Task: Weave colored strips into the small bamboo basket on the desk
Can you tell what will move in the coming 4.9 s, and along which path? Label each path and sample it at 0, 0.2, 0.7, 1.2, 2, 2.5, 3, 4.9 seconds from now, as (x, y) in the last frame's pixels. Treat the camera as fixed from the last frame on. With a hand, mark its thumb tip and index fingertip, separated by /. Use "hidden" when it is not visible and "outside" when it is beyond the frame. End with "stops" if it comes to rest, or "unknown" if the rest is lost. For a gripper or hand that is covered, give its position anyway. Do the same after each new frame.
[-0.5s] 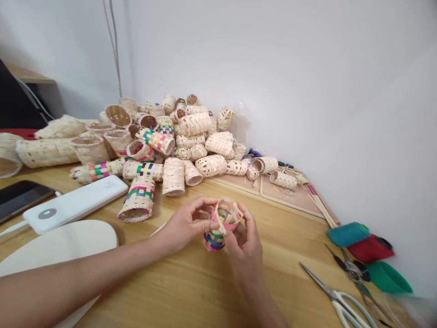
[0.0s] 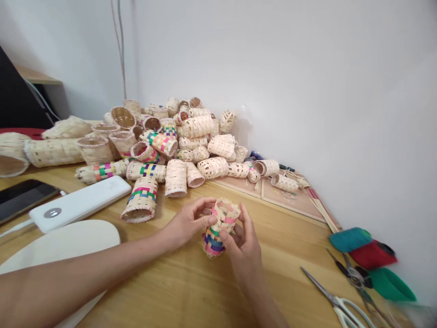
small bamboo basket with colored strips: (220, 228) (220, 229) (219, 228) (218, 230) (216, 231) (213, 232) (208, 242) (203, 243)
left hand: (221, 219)/(220, 203) (219, 216)/(219, 203) (220, 220)/(221, 219) (218, 218)/(217, 223) (219, 214)/(222, 200) (218, 215)/(227, 203) (222, 222)/(230, 213) (223, 217)/(220, 229)
right hand: (223, 228)/(240, 205) (226, 225)/(239, 203) (228, 224)/(240, 204) (226, 225)/(239, 204) (226, 227)/(239, 203) (221, 235)/(234, 209) (227, 238)/(222, 232) (221, 233)/(221, 237)

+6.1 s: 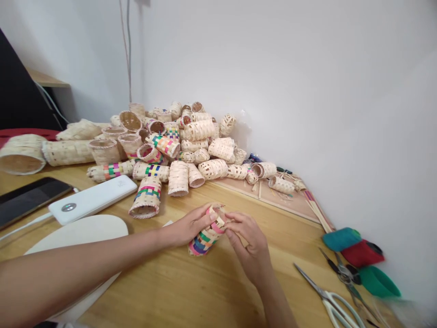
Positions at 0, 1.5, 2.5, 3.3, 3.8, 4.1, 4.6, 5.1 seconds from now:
small bamboo basket with colored strips: (208, 232) hidden (209, 237) (215, 237) (215, 232) (216, 232) (221, 226) (229, 214)

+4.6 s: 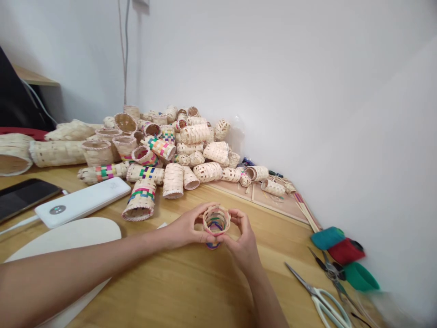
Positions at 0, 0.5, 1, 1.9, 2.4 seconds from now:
small bamboo basket with colored strips: (216, 226) (224, 215) (217, 218) (216, 218) (224, 213)
left hand: (215, 239)/(218, 204) (209, 205)/(210, 192) (207, 202)/(210, 203) (206, 202)/(203, 210) (206, 201)/(202, 198)
right hand: (216, 235)/(228, 211) (218, 229)/(227, 203) (218, 227)/(224, 204) (216, 226)/(222, 206) (216, 224)/(235, 203)

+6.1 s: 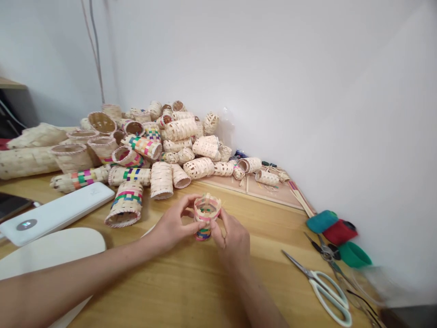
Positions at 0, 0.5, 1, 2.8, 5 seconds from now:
small bamboo basket with colored strips: (206, 217) (206, 218) (205, 215) (234, 227) (234, 227)
right hand: (213, 221)/(214, 206) (215, 222)/(215, 208) (245, 205)/(237, 196) (247, 264)/(247, 240) outside

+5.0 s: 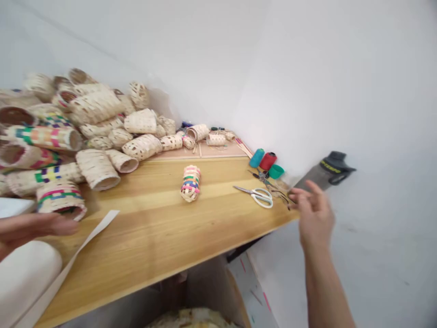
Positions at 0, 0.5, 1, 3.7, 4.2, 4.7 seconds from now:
small bamboo basket with colored strips: (191, 183) (188, 184) (223, 158) (198, 183) stops
flat white strip: (92, 234) (92, 234) (92, 234) (88, 242) (86, 219) (51, 231)
right hand: (296, 194)/(303, 183) (180, 180)/(194, 162) (216, 164)/(228, 139) unknown

